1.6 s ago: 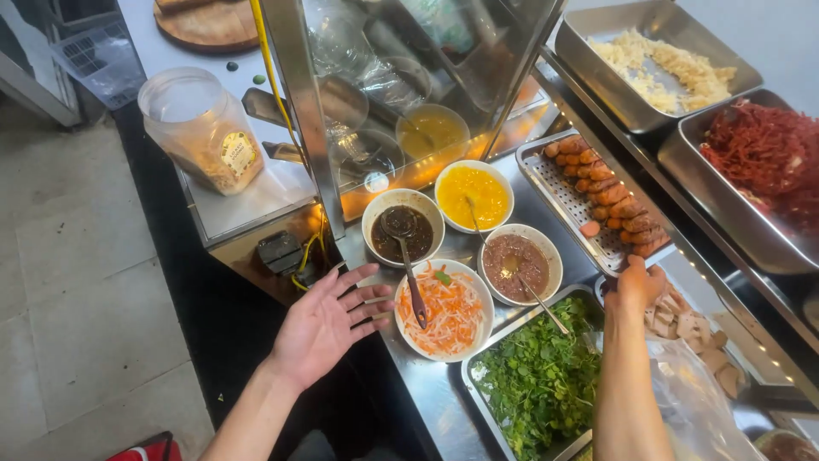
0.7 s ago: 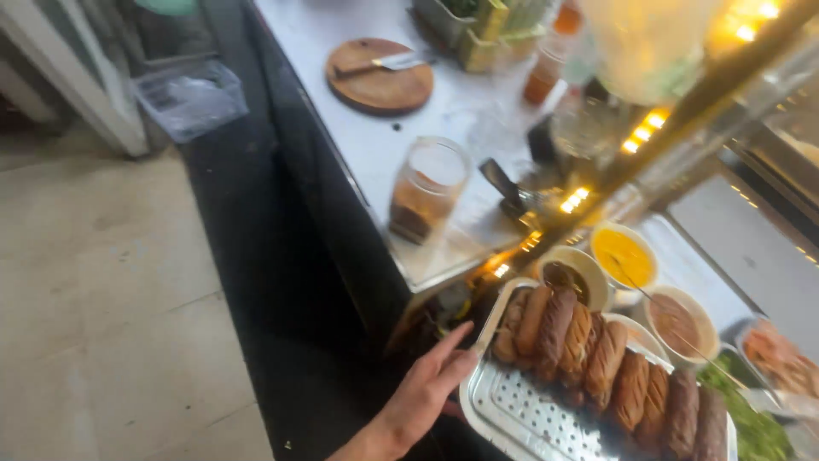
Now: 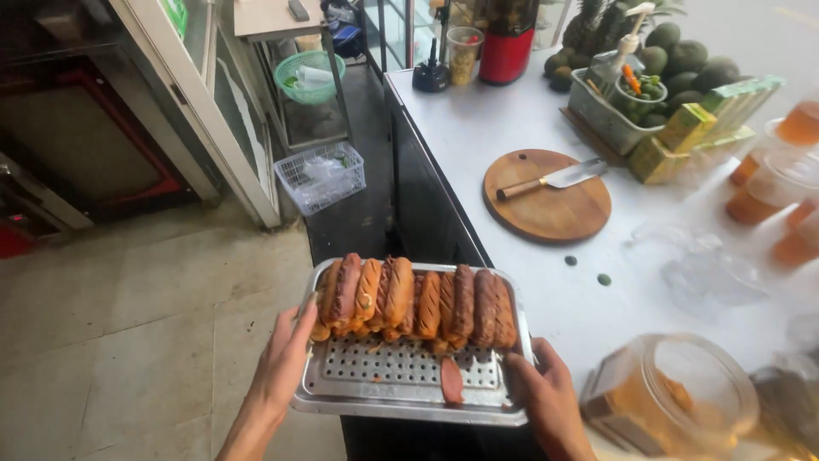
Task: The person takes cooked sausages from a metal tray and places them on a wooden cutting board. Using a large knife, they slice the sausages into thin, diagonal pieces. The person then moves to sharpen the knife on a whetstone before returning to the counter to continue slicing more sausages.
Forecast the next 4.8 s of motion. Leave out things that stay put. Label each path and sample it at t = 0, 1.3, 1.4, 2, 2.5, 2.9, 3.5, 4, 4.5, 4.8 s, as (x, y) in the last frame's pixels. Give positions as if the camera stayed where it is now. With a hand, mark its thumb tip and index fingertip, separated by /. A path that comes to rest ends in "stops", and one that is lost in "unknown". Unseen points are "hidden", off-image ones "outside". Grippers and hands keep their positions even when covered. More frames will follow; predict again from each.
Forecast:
perforated metal tray of sausages: (412, 339) (489, 119) (493, 121) (494, 105) stops
large knife with wooden handle: (555, 179) (569, 160) (563, 171) (570, 178) stops
dark reddish-brown sausage: (484, 305) (484, 305) (484, 305) (484, 305) (529, 109) (519, 132) (504, 100) (491, 73) stops
left hand: (312, 305)/(313, 313) (455, 74)/(450, 91) (457, 74)/(455, 90) (488, 97)/(491, 88) (518, 125)/(551, 100) (508, 136)/(544, 105) (483, 94)/(510, 62) (524, 130)/(558, 102) (504, 106)/(525, 82) (529, 133)/(553, 113)
right hand: (510, 360)/(510, 358) (531, 170)/(554, 164) (519, 186)/(551, 181) (536, 202)/(574, 202) (538, 193)/(583, 197) (540, 196)/(581, 196) (542, 196)/(583, 197) (543, 199)/(584, 198) (542, 199)/(585, 199) (541, 188)/(583, 194)

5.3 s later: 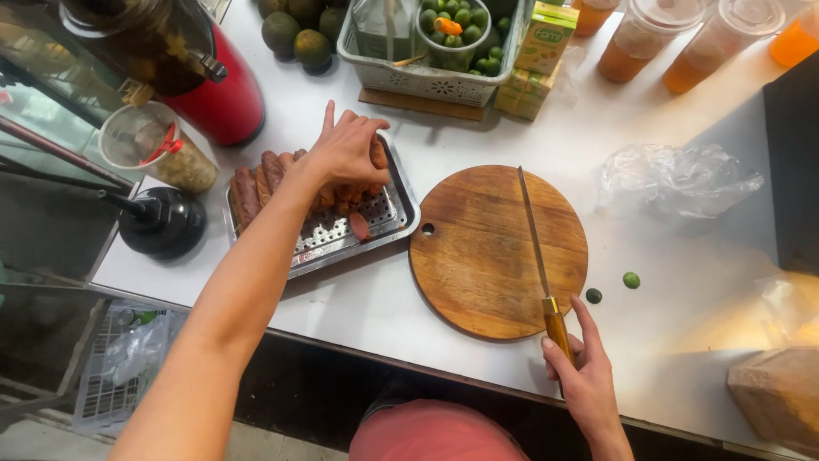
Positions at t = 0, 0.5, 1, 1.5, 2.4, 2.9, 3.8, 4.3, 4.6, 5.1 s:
large knife with wooden handle: (541, 269) (546, 267) (536, 274) (547, 267) (524, 260) (531, 269) (541, 267) (531, 272) stops
orange-brown cooked sausage: hidden hidden (389, 178) (476, 231) (489, 234) stops
orange-brown cooked sausage: hidden hidden hidden hidden (366, 167) (372, 167) (473, 243) stops
left hand: (389, 179)/(387, 130) (382, 165)/(377, 168) (394, 203)/(401, 143) (470, 255)/(483, 179) (338, 204)/(317, 126) (375, 195)/(368, 129) (382, 195)/(377, 138) (376, 197)/(382, 136) (378, 192)/(384, 132) (396, 189)/(379, 126)
right hand: (547, 341)/(571, 295) (550, 348)/(571, 302) (543, 350)/(565, 303) (551, 342)/(577, 297) (529, 329)/(559, 284) (536, 339)/(567, 292) stops

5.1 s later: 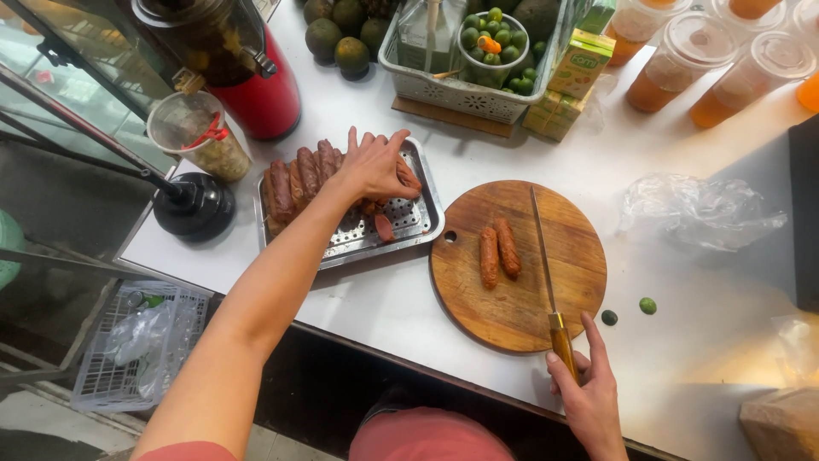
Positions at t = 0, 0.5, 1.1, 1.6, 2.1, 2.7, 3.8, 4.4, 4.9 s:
large knife with wooden handle: (550, 284) (541, 284) (606, 284) (575, 288) (562, 316) (557, 308) (560, 321) (565, 289) (557, 267)
orange-brown cooked sausage: (508, 247) (508, 247) (526, 268) (541, 287) stops
orange-brown scored sausage: (407, 174) (472, 261) (478, 248) (482, 238) stops
left hand: (419, 195)/(408, 134) (473, 290)/(500, 213) (530, 250)/(526, 242) (545, 284)/(549, 270) (540, 286)/(547, 265) stops
right hand: (552, 356)/(583, 313) (545, 352)/(564, 312) (567, 371)/(582, 337) (582, 346)/(578, 318) (573, 361)/(559, 341) (570, 358)/(558, 342) (574, 370)/(558, 355) (580, 347)/(561, 336) (573, 328)/(551, 318)

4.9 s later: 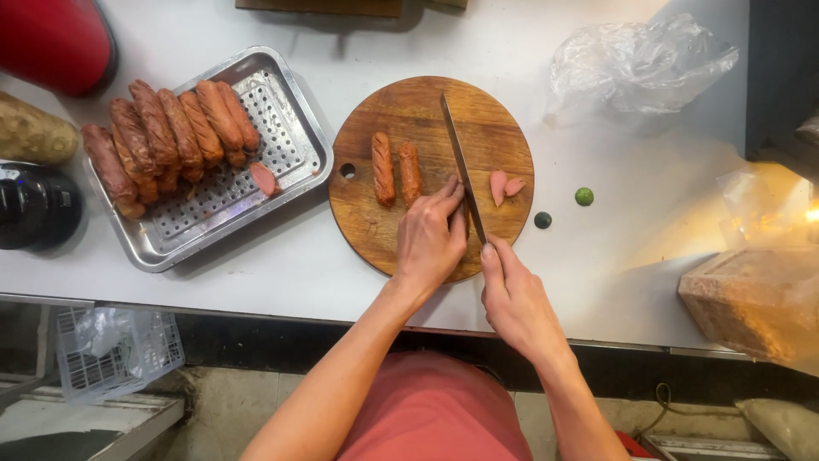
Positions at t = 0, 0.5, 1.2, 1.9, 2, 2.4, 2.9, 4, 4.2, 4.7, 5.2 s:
large knife with wooden handle: (468, 188) (472, 197) (469, 184) (469, 208) (474, 200) (474, 216) (477, 224) (474, 225) (471, 219) (472, 231) (472, 221)
left hand: (458, 212)/(465, 187) (462, 209)/(467, 186) (458, 213)/(467, 184) (457, 215)/(467, 185) (459, 216)/(465, 187) (457, 217)/(466, 190) (458, 217)/(467, 191) (458, 226)/(466, 201) stops
right hand: (491, 258)/(473, 246) (495, 257)/(483, 249) (489, 252)/(472, 257) (486, 270)/(475, 258) (491, 262)/(475, 254) (493, 279)/(478, 269) (493, 287)/(475, 288) (490, 291)/(475, 281) (486, 283)/(470, 274) (486, 296)/(471, 287) (488, 287)/(473, 276)

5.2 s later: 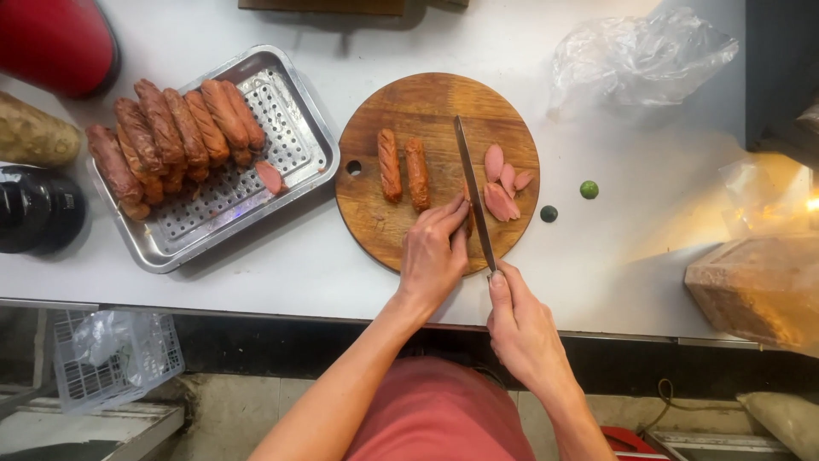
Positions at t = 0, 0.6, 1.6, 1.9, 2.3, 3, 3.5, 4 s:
large knife with wooden handle: (480, 214) (473, 203) (480, 216) (478, 230) (479, 242) (474, 223) (473, 215) (484, 206)
right hand: (498, 278)/(481, 269) (489, 270)/(473, 264) (493, 282)/(481, 269) (491, 297)/(477, 278) (491, 305)/(477, 291) (489, 290)/(475, 273) (483, 285)/(469, 274) (491, 270)/(478, 257)

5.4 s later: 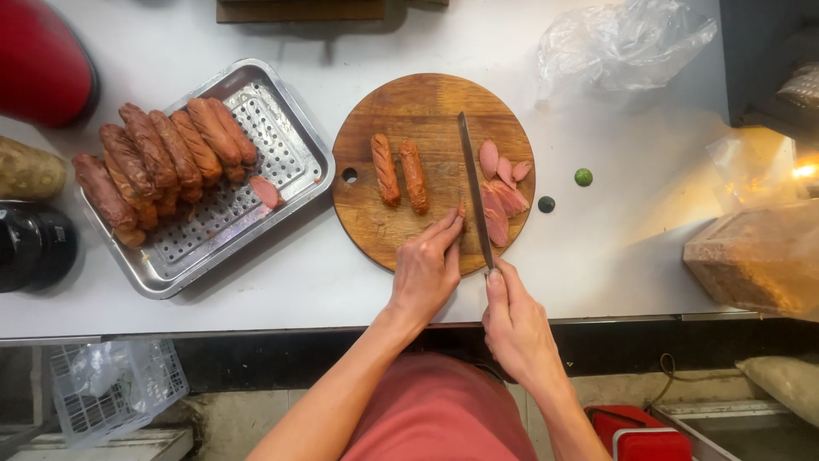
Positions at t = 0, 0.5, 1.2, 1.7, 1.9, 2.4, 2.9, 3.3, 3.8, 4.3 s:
large knife with wooden handle: (479, 211) (471, 236) (493, 181) (478, 216) (478, 208) (468, 213) (466, 215) (467, 219) (462, 204) (472, 232)
orange-brown cooked sausage: (461, 220) (461, 225) (458, 199) hidden hidden hidden hidden hidden hidden hidden
orange-brown cooked sausage: (413, 177) (413, 177) (413, 177) (412, 165) (443, 197) (448, 202) (448, 195) (450, 198) stops
orange-brown scored sausage: (385, 169) (385, 169) (385, 169) (386, 163) (417, 164) stops
left hand: (455, 239)/(465, 211) (455, 239)/(465, 216) (464, 210)/(466, 190) (435, 191)/(421, 163) (450, 218)/(446, 183) (450, 209)/(450, 182) stops
right hand: (495, 274)/(478, 260) (483, 301)/(468, 286) (505, 246)/(485, 235) (496, 271)/(476, 262) (496, 266)/(476, 254) (490, 275)/(477, 255) (483, 276)/(474, 257) (484, 280)/(474, 267) (484, 270)/(469, 256) (489, 287)/(476, 276)

